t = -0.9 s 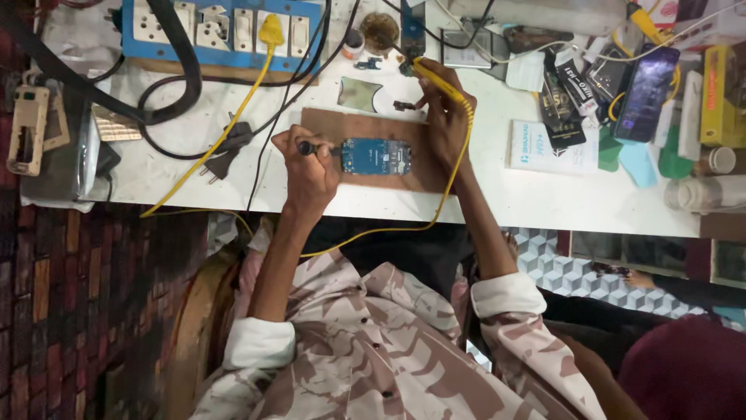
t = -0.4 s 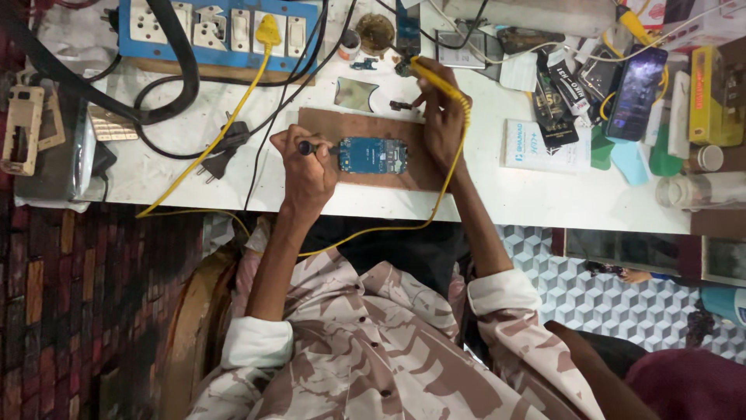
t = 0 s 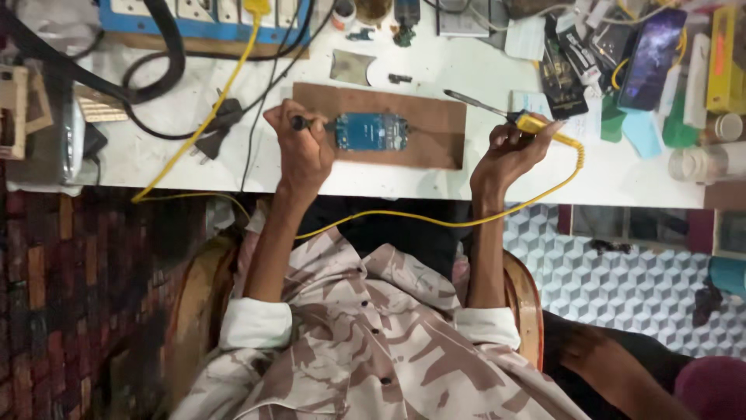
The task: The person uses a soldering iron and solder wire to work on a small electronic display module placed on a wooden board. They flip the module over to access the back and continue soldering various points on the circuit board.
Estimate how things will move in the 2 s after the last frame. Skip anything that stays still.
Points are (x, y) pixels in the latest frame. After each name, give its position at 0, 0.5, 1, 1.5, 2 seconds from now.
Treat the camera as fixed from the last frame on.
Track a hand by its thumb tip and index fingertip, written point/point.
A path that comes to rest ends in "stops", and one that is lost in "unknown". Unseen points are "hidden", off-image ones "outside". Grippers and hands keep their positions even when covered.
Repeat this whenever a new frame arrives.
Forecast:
yellow soldering iron: (513, 117) (478, 155) stops
right hand: (559, 131)/(528, 123) (527, 152)/(502, 153) (520, 145)/(496, 146) (519, 147)/(495, 151) (524, 151)/(498, 154)

